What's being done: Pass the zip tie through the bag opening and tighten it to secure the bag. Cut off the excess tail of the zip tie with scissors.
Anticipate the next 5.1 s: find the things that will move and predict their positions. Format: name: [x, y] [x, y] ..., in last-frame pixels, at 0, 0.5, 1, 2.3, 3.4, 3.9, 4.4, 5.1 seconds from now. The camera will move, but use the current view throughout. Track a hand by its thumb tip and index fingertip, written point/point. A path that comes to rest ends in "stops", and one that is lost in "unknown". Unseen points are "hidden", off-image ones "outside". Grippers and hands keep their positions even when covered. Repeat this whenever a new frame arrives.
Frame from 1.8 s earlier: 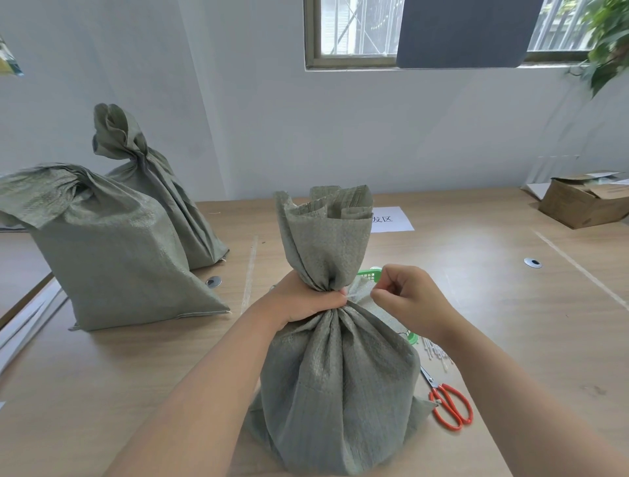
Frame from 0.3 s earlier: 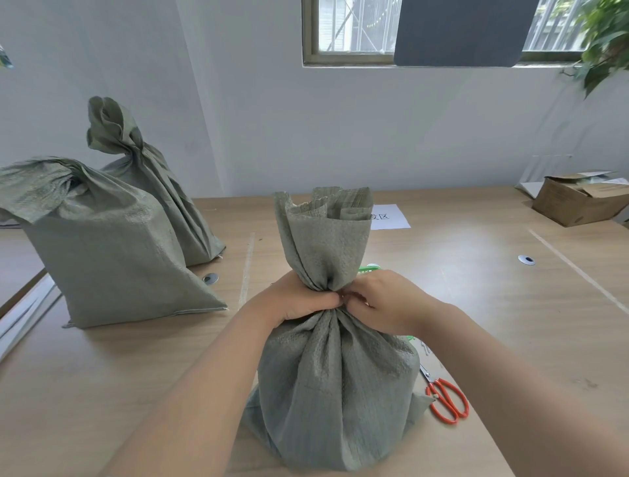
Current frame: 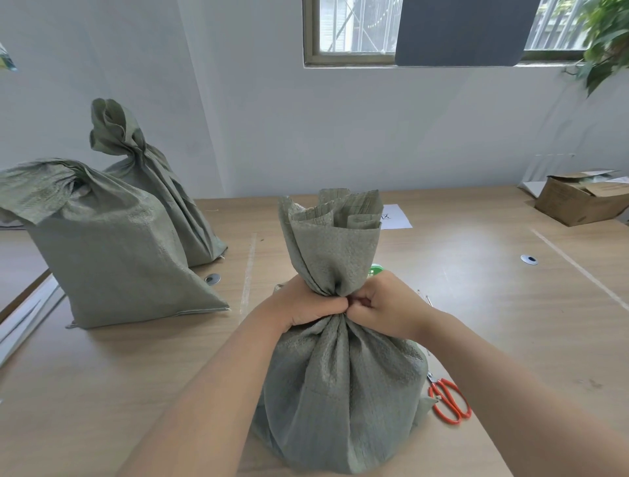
gray-green woven bag: [341, 356] [344, 355] [362, 350] [355, 348] [333, 349] [333, 347] [335, 344] [333, 342]
red-handled scissors: [443, 395] [443, 395] [443, 395] [462, 364] [396, 319] [391, 315] [385, 318] [390, 308]
white zip tie: [349, 300] [363, 300] [392, 299] [381, 292] [353, 280] [349, 279] [356, 277] hidden
left hand: [343, 303]/[342, 300] [360, 306]/[358, 303] [382, 302]/[381, 294] [369, 301]/[371, 296] [347, 282]/[340, 265] [349, 278]/[336, 263] [351, 277]/[340, 258] [346, 276]/[336, 257]
right hand: [354, 304]/[372, 307] [376, 298]/[384, 310] [444, 306]/[431, 315] [458, 371]/[459, 358] [362, 297]/[371, 320] [358, 295]/[362, 313] [357, 301]/[367, 321] [363, 301]/[372, 309]

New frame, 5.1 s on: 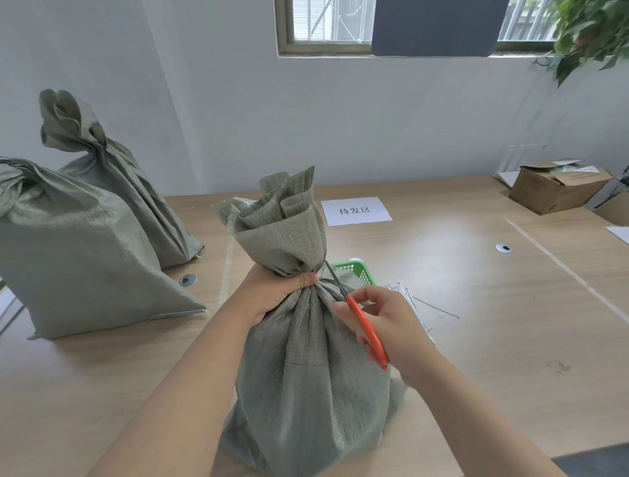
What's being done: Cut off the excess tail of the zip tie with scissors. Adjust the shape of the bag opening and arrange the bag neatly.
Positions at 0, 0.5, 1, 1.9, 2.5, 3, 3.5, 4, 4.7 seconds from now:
gray-green woven bag: [308, 344] [303, 342] [316, 333] [318, 326] [313, 325] [307, 332] [302, 342] [297, 352] [239, 243]
red-handled scissors: [358, 313] [404, 326] [424, 377] [417, 394] [415, 408] stops
white zip tie: hidden hidden hidden hidden hidden hidden [291, 295] [289, 313] [231, 182]
left hand: [318, 276]/[308, 257] [314, 275]/[307, 258] [330, 273]/[316, 255] [330, 271]/[317, 247] [320, 268]/[311, 248] [311, 281]/[299, 253] [247, 322]/[234, 283] [227, 339]/[249, 314] [123, 217]/[196, 225]
right hand: [334, 303]/[344, 311] [394, 314]/[401, 318] [421, 394]/[424, 377] [421, 408]/[421, 401] [401, 327]/[402, 318] [372, 323]/[357, 288] [362, 346]/[351, 303] [361, 378]/[343, 327] [306, 242]/[295, 223]

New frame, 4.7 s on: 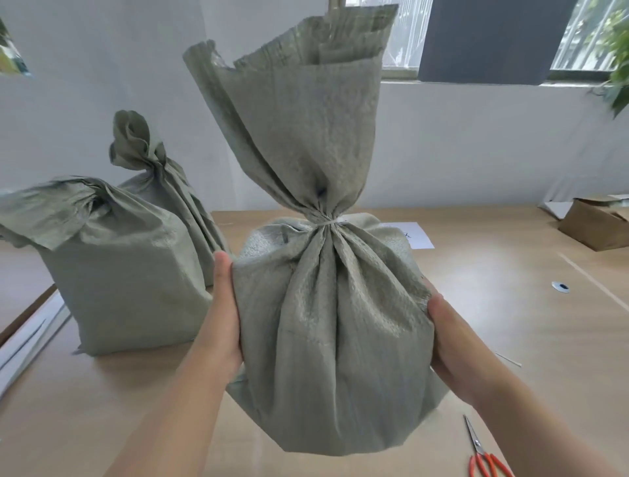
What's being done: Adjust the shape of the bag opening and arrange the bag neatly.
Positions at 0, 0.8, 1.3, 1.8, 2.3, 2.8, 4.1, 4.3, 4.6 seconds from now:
gray-green woven bag: [329, 285] [356, 174] [331, 182] [325, 195] [329, 194] [327, 192] [330, 197] stops
white zip tie: [330, 221] [356, 131] [333, 154] [323, 170] [330, 165] [328, 160] [335, 174] [331, 174] [330, 175]
left hand: [224, 257]/[285, 263] [327, 161]/[311, 155] [317, 180]/[302, 158] [311, 190]/[300, 174] [318, 183]/[309, 168] [314, 184]/[306, 169] [315, 191]/[307, 193] [304, 185]/[301, 186] [305, 189]/[299, 189]
right hand: [411, 293]/[389, 267] [391, 198]/[388, 161] [353, 198]/[354, 173] [341, 206]/[346, 180] [348, 200]/[354, 175] [347, 200]/[354, 174] [356, 200]/[364, 190] [361, 197]/[364, 191] [354, 200]/[361, 182]

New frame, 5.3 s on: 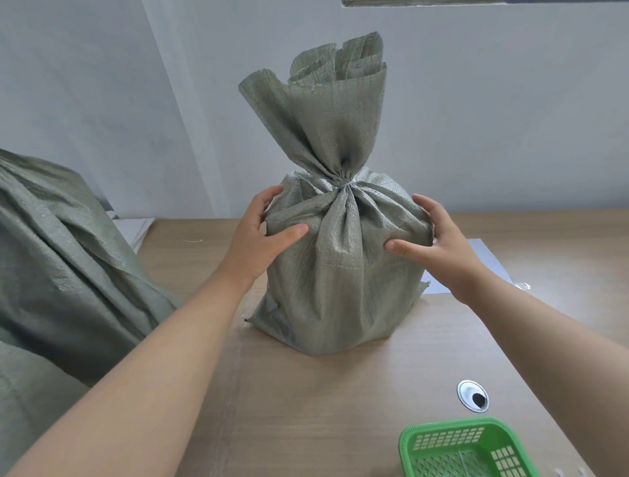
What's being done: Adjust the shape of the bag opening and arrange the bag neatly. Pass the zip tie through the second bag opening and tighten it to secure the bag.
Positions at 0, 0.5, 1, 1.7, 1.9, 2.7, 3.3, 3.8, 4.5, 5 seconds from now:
gray-green woven bag: [30, 388] [30, 388] [30, 388] [30, 388] [30, 388] [30, 388] [30, 388] [30, 388] [39, 365] [119, 424]
left hand: [303, 232]/[285, 193] [300, 229]/[275, 188] [291, 260]/[258, 215] outside unknown
right hand: [387, 247]/[409, 196] [393, 251]/[419, 196] [438, 293]/[472, 221] outside outside unknown

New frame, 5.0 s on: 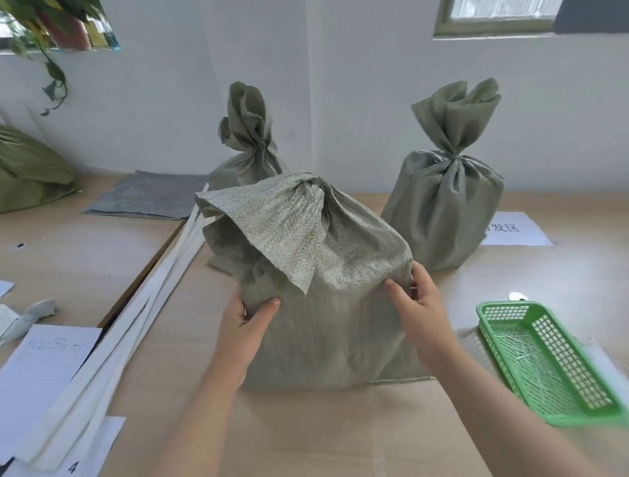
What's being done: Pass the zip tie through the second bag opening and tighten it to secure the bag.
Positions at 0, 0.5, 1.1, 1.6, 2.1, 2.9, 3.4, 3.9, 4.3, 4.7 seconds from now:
gray-green woven bag: [319, 285] [433, 333] [446, 352] [449, 354] [464, 351] [457, 338] [460, 347] [441, 340] [460, 334] [474, 346]
left hand: [279, 301]/[271, 278] [419, 369]/[408, 351] [450, 389]/[420, 346] unknown
right hand: [387, 282]/[386, 263] [583, 371]/[581, 334] [591, 400]/[606, 360] [576, 304]/[582, 280] [577, 289]/[595, 303] [557, 224]/[540, 201] [582, 200]/[579, 213] [585, 240]/[575, 213] outside outside

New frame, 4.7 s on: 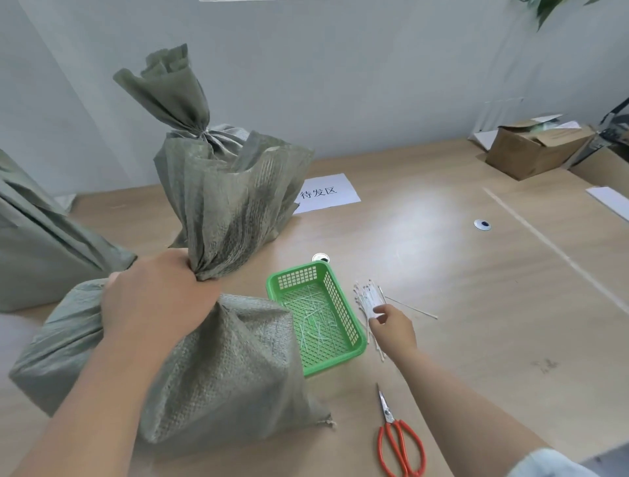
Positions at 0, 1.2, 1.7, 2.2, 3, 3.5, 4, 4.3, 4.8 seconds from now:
gray-green woven bag: [211, 329] [219, 324] [215, 329] [211, 326] [203, 330] [173, 341] [125, 359] [102, 362] [87, 374]
white zip tie: hidden hidden hidden hidden [379, 319] [359, 279] [194, 268] [129, 289] hidden
left hand: [211, 268]/[195, 295] [222, 270]/[202, 289] [218, 274]/[198, 289] [215, 269]/[195, 291] [198, 269]/[186, 292] [176, 276]/[163, 297] [118, 312]/[139, 283] [111, 295]/[101, 284] [68, 275]/[20, 300]
right hand: [373, 320]/[373, 311] [376, 339]/[374, 340] [372, 343]/[371, 339] [369, 336]/[371, 341] [380, 327]/[381, 332] [364, 287]/[358, 283] [221, 280]/[202, 277] [143, 287]/[125, 290] [137, 290]/[139, 313]

